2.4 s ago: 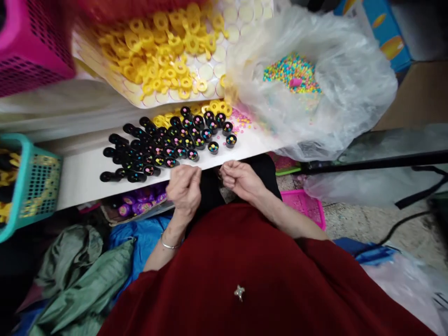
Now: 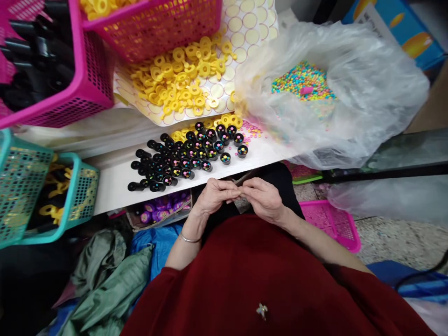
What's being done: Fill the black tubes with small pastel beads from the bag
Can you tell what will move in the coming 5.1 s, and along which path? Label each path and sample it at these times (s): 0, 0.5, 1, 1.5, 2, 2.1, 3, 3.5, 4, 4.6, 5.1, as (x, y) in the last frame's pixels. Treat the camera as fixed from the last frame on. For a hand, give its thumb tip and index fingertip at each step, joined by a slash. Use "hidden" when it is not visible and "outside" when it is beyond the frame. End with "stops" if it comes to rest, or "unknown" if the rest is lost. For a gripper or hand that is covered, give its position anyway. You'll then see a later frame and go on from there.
left hand: (242, 193)/(240, 197) (235, 193)/(233, 196) (209, 174)/(210, 180) (180, 152)/(180, 156) (182, 152)/(180, 156) (182, 153)/(180, 155) (177, 149)/(178, 151) (215, 167)/(211, 174) (226, 169)/(223, 175) (229, 174)/(226, 178) (229, 179)/(225, 178)
right hand: (243, 193)/(233, 193) (235, 191)/(229, 192) (236, 193)/(231, 191) (245, 188)/(240, 188) (246, 187)/(241, 188) (247, 186)/(242, 186) (247, 184)/(242, 185) (214, 173)/(204, 172) (224, 173)/(221, 175) (227, 177)/(225, 179) (226, 178)/(221, 180)

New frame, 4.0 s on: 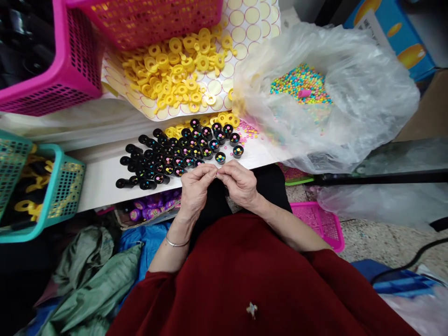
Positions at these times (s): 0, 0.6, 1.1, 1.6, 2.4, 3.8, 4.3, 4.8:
left hand: (220, 170)/(217, 175) (223, 176)/(220, 179) (223, 180)/(219, 179) (168, 150)/(169, 152) (176, 151)/(177, 153) unknown
right hand: (218, 173)/(215, 176) (221, 178)/(219, 179) (220, 179)/(215, 180) (237, 181)/(235, 184) (239, 179)/(237, 182) unknown

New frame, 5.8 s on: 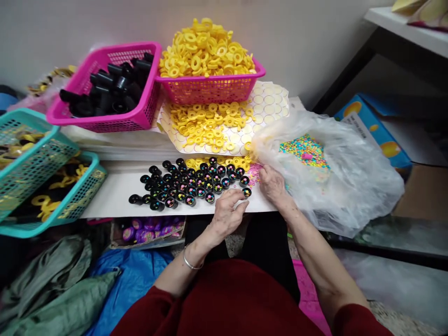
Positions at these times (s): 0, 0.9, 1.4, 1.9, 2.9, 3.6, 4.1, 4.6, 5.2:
pinch of small pastel beads: hidden (258, 169) (262, 185) (256, 199) (267, 231) (262, 225) (261, 222) hidden hidden
left hand: (247, 200)/(248, 202) (253, 205)/(253, 208) (265, 187)/(265, 182) (232, 182)/(233, 188) (243, 212)/(236, 205) (265, 227)/(258, 225) (263, 225)/(259, 223) (196, 170)/(196, 172) (200, 171)/(199, 173)
right hand: (265, 175)/(259, 175) (259, 174)/(254, 175) (263, 186)/(265, 187) (256, 196)/(256, 202) (270, 232)/(269, 228) (260, 225)/(260, 228) (260, 224)/(258, 226) (260, 215)/(260, 213) (263, 217)/(265, 220)

